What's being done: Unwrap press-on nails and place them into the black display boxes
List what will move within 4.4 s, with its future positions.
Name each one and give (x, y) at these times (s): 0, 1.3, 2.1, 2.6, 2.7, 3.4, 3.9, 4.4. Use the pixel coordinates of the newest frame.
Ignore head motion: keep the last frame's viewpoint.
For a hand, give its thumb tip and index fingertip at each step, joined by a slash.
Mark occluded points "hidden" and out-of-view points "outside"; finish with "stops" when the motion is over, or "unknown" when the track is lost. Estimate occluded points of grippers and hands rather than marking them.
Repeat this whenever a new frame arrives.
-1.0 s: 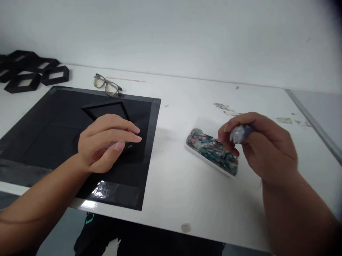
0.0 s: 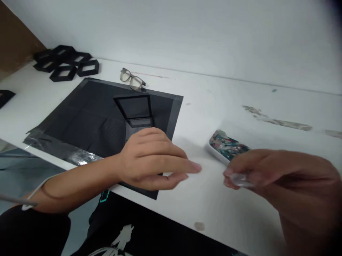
silver-grey press-on nail: (240, 180) (136, 125) (134, 122) stops
left hand: (186, 172)/(192, 168) (138, 130)/(136, 129) (135, 126)/(132, 124) (133, 124)/(131, 124) (132, 124)/(131, 124) (132, 124)/(130, 125) stops
right hand: (239, 177)/(256, 185) (262, 137)/(260, 134) (220, 150)/(220, 150) (222, 149)/(220, 152) (224, 149)/(225, 147) (224, 146)/(221, 143) (229, 144)/(224, 147) (218, 151)/(210, 144)

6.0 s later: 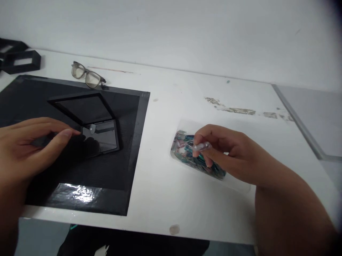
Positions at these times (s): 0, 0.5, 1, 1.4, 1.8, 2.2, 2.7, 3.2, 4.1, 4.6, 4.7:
silver-grey press-on nail: (202, 146) (205, 141) (203, 144) (203, 157) (189, 146) (196, 156) (205, 151) hidden hidden hidden hidden
right hand: (202, 150)/(198, 148) (200, 143)/(196, 144) (194, 144)/(193, 143) (199, 158)/(193, 157) (188, 155)/(187, 156) (187, 159)/(192, 162) (199, 154)/(190, 155) (189, 154)/(197, 162) (190, 146)/(194, 149) (192, 146)/(191, 144) (194, 143)/(193, 145)

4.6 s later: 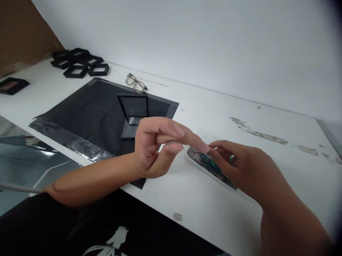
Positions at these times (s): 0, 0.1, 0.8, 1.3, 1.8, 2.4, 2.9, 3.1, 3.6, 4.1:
silver-grey press-on nail: (171, 143) (185, 154) (176, 150) (177, 158) (138, 198) (108, 184) (128, 126) (137, 123) (142, 123) (142, 123)
left hand: (187, 145)/(190, 142) (205, 160)/(198, 157) (180, 149)/(187, 155) (190, 163)/(186, 162) (136, 197)/(139, 194) (100, 176)/(119, 183) (116, 146)/(122, 132) (114, 125)/(124, 115) (125, 133)/(134, 121) (127, 133)/(135, 120)
right hand: (209, 151)/(209, 152) (212, 148)/(211, 152) (211, 146)/(211, 146) (215, 146)/(220, 147) (198, 160)/(193, 149) (118, 210)/(115, 167) (128, 139)/(133, 132) (134, 126)/(140, 122) (143, 124)/(145, 123) (142, 124)/(144, 119)

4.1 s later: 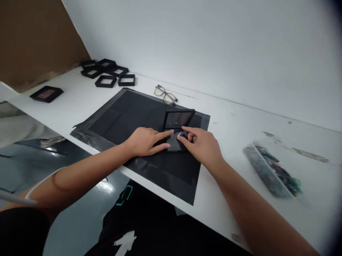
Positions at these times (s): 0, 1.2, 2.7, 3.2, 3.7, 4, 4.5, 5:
clear plastic tub of wrapped nails: (272, 170) (272, 170) (272, 170) (254, 177) (239, 180) (236, 180) (242, 156) (242, 156)
silver-grey press-on nail: (180, 135) (174, 136) (172, 132) stops
silver-grey press-on nail: hidden hidden hidden hidden hidden hidden (252, 175) (233, 171)
left hand: (169, 146)/(172, 132) (165, 143)/(170, 134) (169, 148)/(168, 145) (238, 184)/(240, 168) (234, 197)/(213, 177) (229, 192)/(215, 178) (241, 184)/(243, 171) (240, 185)/(247, 180)

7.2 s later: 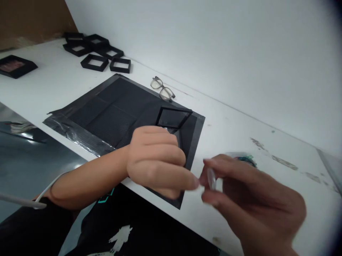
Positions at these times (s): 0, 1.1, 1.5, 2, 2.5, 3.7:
silver-grey press-on nail: (212, 178) (171, 134) (170, 133) (171, 135) (165, 138) (169, 132)
right hand: (195, 184)/(205, 158) (173, 135)/(171, 132) (171, 136)/(169, 133) (177, 136)/(170, 134) (171, 139)/(170, 138) (175, 130)/(179, 143)

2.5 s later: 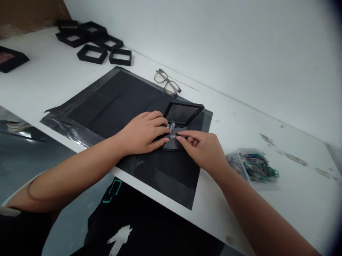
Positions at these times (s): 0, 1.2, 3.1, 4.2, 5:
clear plastic tub of wrapped nails: (253, 167) (253, 167) (253, 167) (225, 168) (224, 169)
silver-grey press-on nail: (173, 137) (177, 129) stops
left hand: (170, 140)/(168, 132) (176, 145)/(176, 123) (194, 170)/(199, 162) (236, 197)/(216, 178) (235, 193)/(217, 181)
right hand: (179, 138)/(177, 135) (183, 127)/(188, 141) (340, 151)/(291, 159) (232, 164)/(227, 166) (227, 165)/(219, 166)

